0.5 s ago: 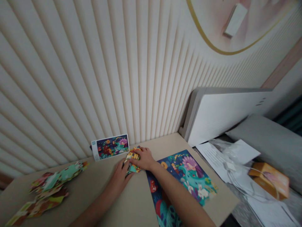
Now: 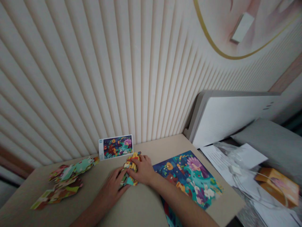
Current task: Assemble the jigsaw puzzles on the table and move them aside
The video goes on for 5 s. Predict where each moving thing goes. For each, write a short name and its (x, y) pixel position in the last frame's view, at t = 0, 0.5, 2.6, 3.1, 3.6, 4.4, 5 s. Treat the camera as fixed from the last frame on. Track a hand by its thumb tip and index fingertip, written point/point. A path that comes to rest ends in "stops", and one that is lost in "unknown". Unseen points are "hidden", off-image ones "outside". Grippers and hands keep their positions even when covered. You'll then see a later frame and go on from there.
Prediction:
assembled dark blue jigsaw puzzle: (185, 186) (185, 186) hidden hidden (174, 150) stops
pile of colorful puzzle pieces: (131, 170) (119, 196) hidden hidden (122, 205) (112, 198) (110, 196)
left hand: (127, 182)/(129, 169) (109, 214)/(116, 188) unknown
right hand: (127, 171)/(131, 160) (112, 200)/(119, 180) unknown

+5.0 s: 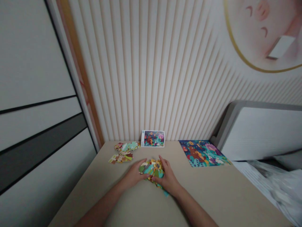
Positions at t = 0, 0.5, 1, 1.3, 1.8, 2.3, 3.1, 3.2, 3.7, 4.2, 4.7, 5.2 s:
pile of colorful puzzle pieces: (152, 170) (155, 169) (155, 174) (156, 173) (156, 169) (159, 169) (172, 166) (172, 166) (171, 167) (170, 167) (170, 165) (177, 168)
left hand: (148, 175)/(147, 159) (152, 174)/(149, 157) (149, 176)/(150, 162) (150, 175)/(150, 161) (149, 170)/(147, 161) (150, 176)/(149, 161) (150, 175)/(148, 161) (148, 173)/(147, 160) (149, 180)/(150, 164) (146, 174)/(148, 162) (148, 180)/(152, 166) (152, 187)/(154, 166)
right hand: (153, 180)/(159, 156) (155, 178)/(159, 157) (158, 184)/(158, 163) (159, 179)/(159, 164) (163, 170)/(163, 160) (166, 169)/(166, 160) (174, 163)/(173, 158) (173, 163)/(173, 158) (174, 167)/(175, 158) (171, 172)/(170, 161) (175, 166)/(172, 159) (154, 187)/(151, 171)

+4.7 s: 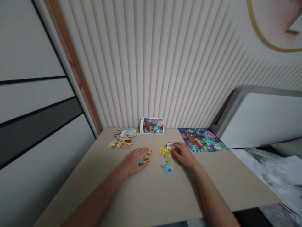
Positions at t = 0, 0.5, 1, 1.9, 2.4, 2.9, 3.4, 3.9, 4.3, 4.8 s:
pile of colorful puzzle pieces: (168, 150) (176, 152) stops
left hand: (148, 163)/(151, 151) (151, 169)/(153, 151) (153, 165)/(150, 145) (150, 155)/(151, 152) (147, 151)/(146, 153) (147, 151)/(146, 155) (144, 150)/(141, 155) (143, 150)/(141, 152) (148, 165)/(146, 148) (149, 166)/(151, 149)
right hand: (174, 151)/(171, 145) (153, 169)/(150, 155) (155, 160)/(154, 150) (160, 151)/(162, 155) (165, 149)/(165, 152) (164, 149)/(164, 153) (167, 147)/(165, 148) (158, 162)/(154, 158) (157, 162)/(153, 155) (153, 166)/(153, 150)

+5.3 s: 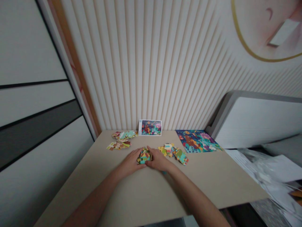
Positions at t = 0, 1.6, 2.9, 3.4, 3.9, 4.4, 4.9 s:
small stack of colorful puzzle pieces: (144, 156) (145, 151) (142, 150) (143, 150) (143, 161) (145, 163) (142, 163)
right hand: (146, 164)/(147, 146) (152, 149)/(153, 154) (150, 153)/(152, 147) (151, 151)/(153, 146) (155, 148)/(156, 148) (154, 149)/(156, 149) (152, 153)/(153, 151)

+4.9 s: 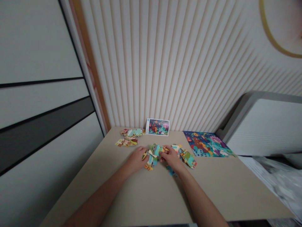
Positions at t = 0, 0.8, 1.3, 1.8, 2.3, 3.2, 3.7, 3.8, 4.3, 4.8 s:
light blue puzzle piece: (170, 170) (170, 170) (170, 170) (170, 170) (156, 184) (150, 190) (148, 190) (147, 190) (144, 190) (141, 188)
green and turquoise puzzle pieces: (157, 151) (158, 146) (171, 158) (193, 181) (196, 185) (186, 184) (197, 194) stops
blue and yellow puzzle piece: hidden hidden hidden hidden hidden hidden hidden (151, 160) (152, 164) (158, 179)
left hand: (148, 156)/(151, 150) (149, 146)/(150, 148) (153, 154)/(155, 157) (154, 193)/(158, 194) (151, 191)/(155, 179) (152, 193)/(155, 186) (151, 191)/(153, 183) (150, 191)/(151, 183) (144, 198)/(146, 175) (134, 182)/(138, 171)
right hand: (159, 152)/(160, 151) (161, 149)/(160, 146) (174, 161)/(174, 157) (189, 180)/(188, 171) (158, 192)/(156, 181) (187, 186)/(184, 171) (167, 175)/(162, 166) (154, 169)/(153, 159) (154, 173)/(152, 158) (163, 188)/(159, 170)

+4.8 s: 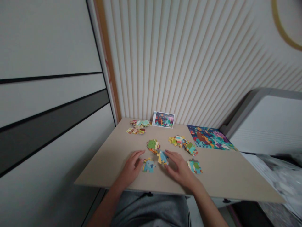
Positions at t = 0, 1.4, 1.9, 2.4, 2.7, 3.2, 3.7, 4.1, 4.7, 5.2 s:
blue and yellow puzzle piece: (163, 158) (152, 163) (152, 164) (152, 163) (152, 163) (151, 163) hidden hidden hidden hidden
green and turquoise puzzle piece: (191, 148) (189, 148) (194, 165) (194, 165) (194, 165) (194, 165) (194, 165) (194, 165) (194, 165) hidden
gray, blue and yellow puzzle piece: hidden hidden (190, 147) (195, 145) (199, 144) (168, 155) (153, 163) stops
green and yellow puzzle piece: hidden hidden hidden hidden (190, 149) (190, 149) (190, 149) (192, 149) (195, 148) (193, 159)
left hand: (143, 160)/(146, 152) (149, 169)/(152, 164) (148, 169)/(151, 164) (148, 169)/(152, 164) (149, 169)/(152, 164) (149, 169)/(152, 155) (150, 170)/(153, 166) (149, 169)/(153, 161) stops
right hand: (167, 166)/(164, 152) (193, 153)/(193, 144) (197, 159)/(194, 154) unknown

